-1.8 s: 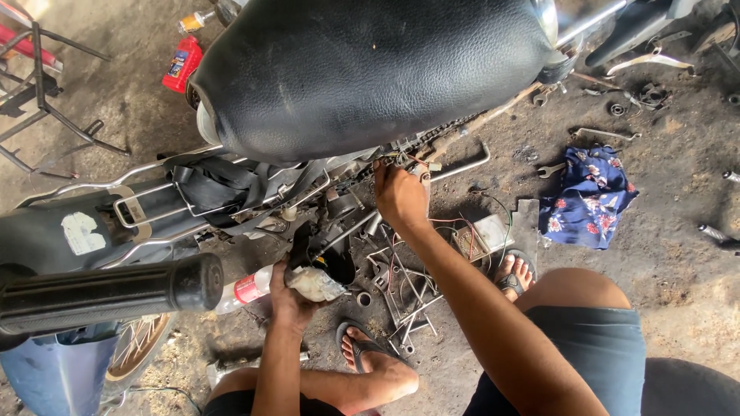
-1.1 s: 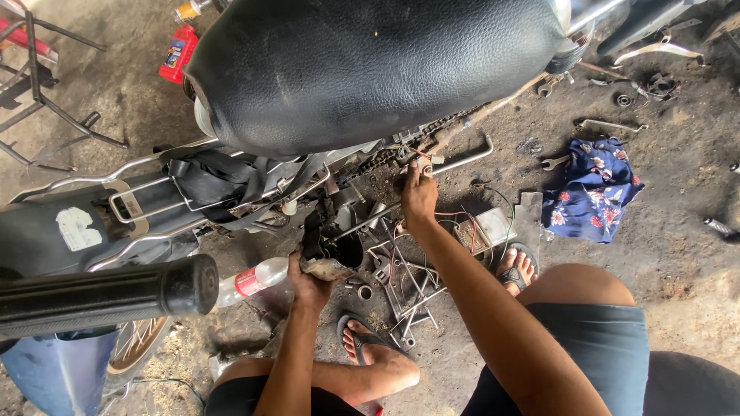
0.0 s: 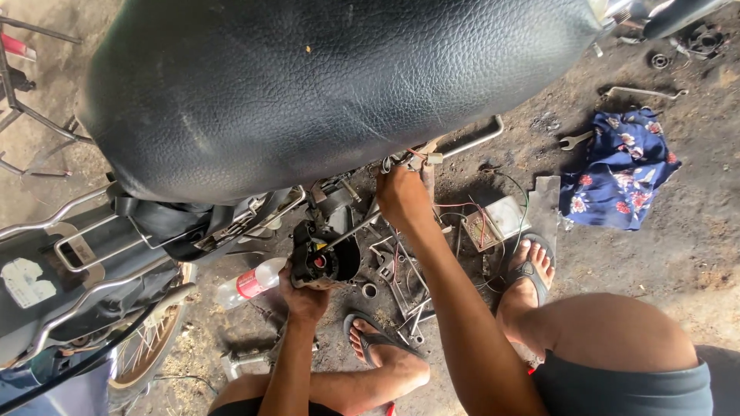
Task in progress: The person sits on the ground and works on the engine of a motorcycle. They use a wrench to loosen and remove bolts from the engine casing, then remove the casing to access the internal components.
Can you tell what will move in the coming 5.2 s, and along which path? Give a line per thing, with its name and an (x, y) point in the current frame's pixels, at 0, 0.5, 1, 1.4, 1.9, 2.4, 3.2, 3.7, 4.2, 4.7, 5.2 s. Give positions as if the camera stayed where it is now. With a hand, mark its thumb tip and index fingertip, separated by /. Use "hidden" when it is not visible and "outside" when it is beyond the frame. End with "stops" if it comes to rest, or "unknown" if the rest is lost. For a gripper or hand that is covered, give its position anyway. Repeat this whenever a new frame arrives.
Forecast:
metal engine side cover with stator: (324, 251) (323, 255) (326, 256) (326, 254) (322, 255) (318, 253) (341, 262) (331, 265) (335, 266) stops
T-handle socket wrench: (369, 220) (353, 225) (355, 224) (358, 223) (345, 230) (333, 234) (316, 246) (286, 276) (309, 241) (310, 245) (321, 240)
left hand: (284, 266)/(306, 246) (283, 268)/(307, 250) (287, 266)/(312, 247) (289, 266)/(311, 246) (286, 263)/(312, 251) (275, 263)/(309, 241) (293, 272)/(340, 254) (292, 274)/(338, 248) stops
right hand: (379, 171)/(388, 192) (350, 179)/(370, 190) (364, 182)/(372, 189) (368, 186)/(374, 182) (352, 197)/(354, 199) (332, 193)/(340, 198) (299, 207)/(300, 216) (271, 255)/(258, 209) (292, 254)/(302, 230) (303, 257)/(306, 243) (309, 253)/(314, 242)

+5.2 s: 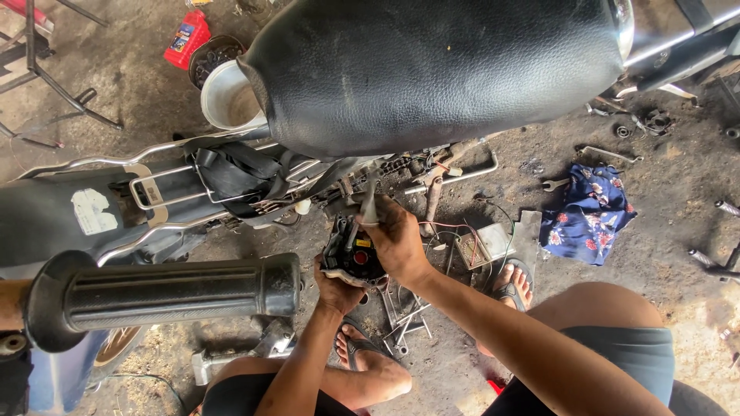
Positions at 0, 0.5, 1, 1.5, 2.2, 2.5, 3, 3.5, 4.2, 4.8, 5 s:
metal engine side cover with stator: (354, 254) (355, 254) (353, 253) (352, 253) (350, 253) (350, 244) (354, 242) stops
T-handle socket wrench: (365, 213) (364, 212) (365, 213) (362, 211) (353, 224) (427, 268) (421, 258) stops
left hand: (317, 250)/(359, 236) (318, 249)/(358, 236) (317, 250)/(356, 238) (319, 249)/(355, 236) (318, 248)/(356, 235) (319, 249)/(357, 239) (332, 252)/(362, 243) (336, 247)/(363, 241) (333, 250)/(361, 239) (328, 249)/(359, 239) (323, 250)/(356, 239)
right hand: (356, 222)/(357, 215) (353, 224)/(355, 212) (352, 225)/(356, 210) (358, 223)/(354, 221) (357, 227)/(354, 218) (360, 249)/(354, 234) (357, 242)/(350, 237) (349, 243)/(349, 237) (350, 244)/(350, 237) (350, 244)/(352, 236) (357, 245)/(357, 238)

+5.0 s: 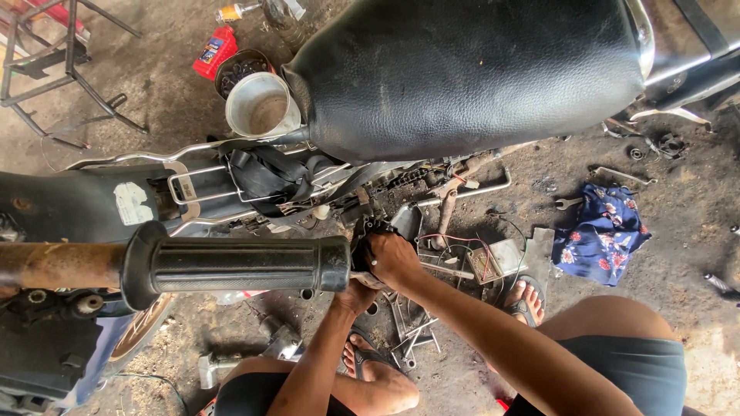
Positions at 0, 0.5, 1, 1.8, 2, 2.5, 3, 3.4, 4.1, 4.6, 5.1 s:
metal engine side cover with stator: (369, 246) (371, 243) (375, 246) (367, 253) (362, 257) (360, 256) (358, 261) (352, 256) stops
T-handle socket wrench: (435, 268) (434, 265) (436, 268) (411, 237) (422, 240) (420, 230) (418, 233) (417, 236) (417, 240) (412, 238) (419, 246)
left hand: (340, 255)/(372, 247) (347, 254)/(373, 251) (353, 255)/(373, 261) (318, 257)/(351, 273) (316, 259)/(350, 247) (320, 253)/(351, 244) (322, 259)/(346, 249) (321, 253)/(344, 250) (324, 252)/(342, 243) stops
right hand: (373, 252)/(373, 245) (369, 254)/(373, 243) (375, 256)/(378, 244) (408, 216)/(413, 212) (409, 200)/(431, 207) (443, 193)/(442, 196) (442, 202)/(442, 215) (434, 206)/(441, 223) (439, 213)/(445, 215) (434, 206)/(430, 217) (440, 214)/(433, 227)

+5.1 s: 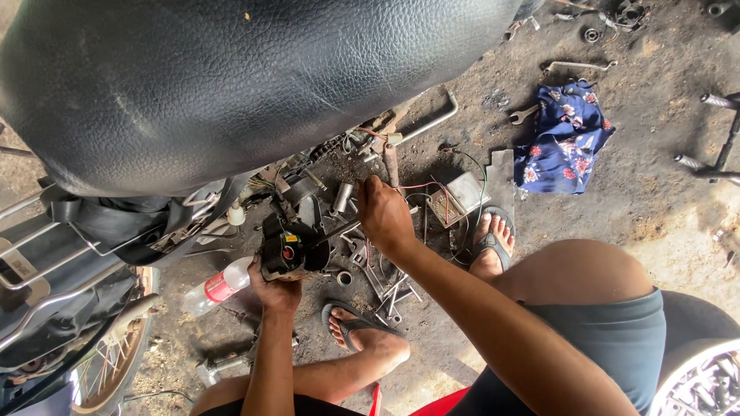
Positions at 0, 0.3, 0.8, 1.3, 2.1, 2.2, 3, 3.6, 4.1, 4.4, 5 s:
metal engine side cover with stator: (294, 247) (294, 247) (293, 245) (292, 245) (287, 251) (287, 249) (292, 249) (293, 251) (296, 265) (298, 267) (328, 265)
T-handle socket wrench: (351, 225) (349, 245) (359, 224) (335, 224) (348, 221) (349, 221) (355, 223) (335, 221) (313, 238) (310, 224) (306, 236)
left hand: (255, 259)/(275, 238) (255, 258)/(276, 238) (255, 258)/(275, 238) (253, 259)/(273, 238) (250, 259)/(269, 240) (250, 259)/(269, 240) (253, 258)/(271, 241) (252, 263)/(279, 247) (247, 283)/(293, 258) (254, 283)/(295, 254) (279, 278)/(321, 252)
right hand: (363, 184)/(363, 197) (373, 208)/(364, 219) (386, 184)/(383, 201) (338, 185)/(350, 181) (365, 174)/(368, 186) (366, 175)/(368, 186) (374, 181)/(374, 194) (331, 181)/(343, 176) (319, 199)/(315, 200) (322, 188)/(311, 176) (272, 206)/(280, 204)

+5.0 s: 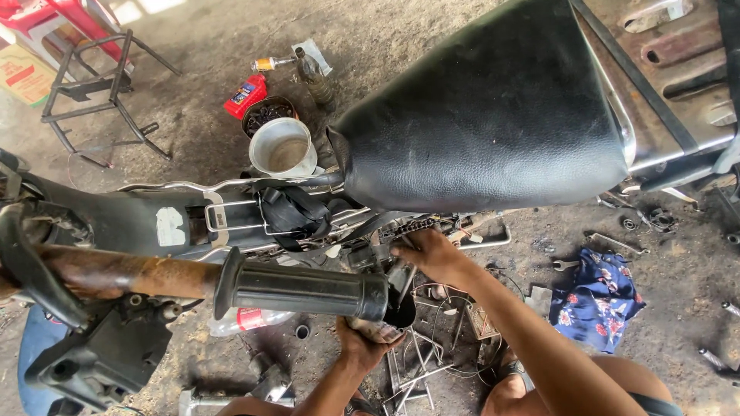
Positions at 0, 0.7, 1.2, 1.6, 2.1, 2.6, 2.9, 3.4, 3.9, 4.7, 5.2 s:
metal engine side cover with stator: (383, 317) (389, 315) (389, 314) (391, 309) (391, 309) (395, 311) (394, 309) (392, 307) (391, 305) (392, 304) (392, 297)
T-handle socket wrench: (407, 277) (409, 263) (414, 259) (416, 268) (408, 255) (404, 259) (406, 263) (413, 263) (416, 264) (421, 261) (423, 268)
left hand: (340, 310)/(377, 304) (342, 305)/(383, 298) (341, 303)/(385, 296) (341, 299)/(385, 293) (340, 299)/(384, 292) (342, 300)/(385, 292) (338, 297)/(382, 289) (343, 297)/(386, 289) (345, 298)/(385, 291) (344, 296)/(384, 286) (337, 295)/(381, 284)
right hand: (396, 244)/(393, 247) (416, 240)/(404, 239) (425, 242)/(428, 226) (422, 237)/(418, 226) (401, 245)/(410, 245) (397, 255)/(404, 249) (402, 251)/(409, 246) (419, 247)/(417, 245) (415, 252)/(412, 247) stops

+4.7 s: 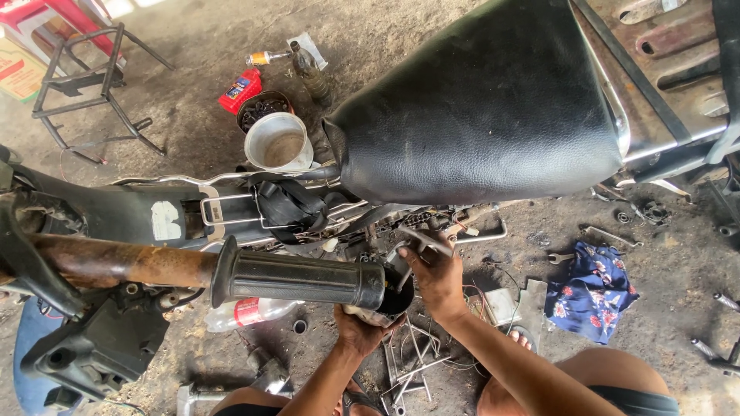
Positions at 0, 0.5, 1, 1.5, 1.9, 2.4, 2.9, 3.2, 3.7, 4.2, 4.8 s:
metal engine side cover with stator: (386, 300) (386, 294) (386, 293) (383, 292) (377, 312) stops
T-handle socket wrench: (414, 257) (416, 263) (430, 260) (446, 298) (453, 301) (454, 296) (452, 294) (452, 293) (452, 293) (453, 300) (450, 294)
left hand: (338, 293)/(378, 283) (332, 292)/(375, 281) (331, 291)/(376, 282) (336, 293)/(378, 286) (338, 294)/(377, 292) (340, 292)/(379, 289) (339, 294)/(374, 300) (340, 292)/(377, 288) stops
right hand: (405, 249)/(408, 242) (407, 250)/(409, 244) (410, 248)/(407, 255) (404, 303)/(405, 290) (400, 296)/(405, 288) (397, 301)/(398, 283) (396, 302)/(392, 281) (392, 306)/(391, 280) (393, 307)/(389, 281) stops

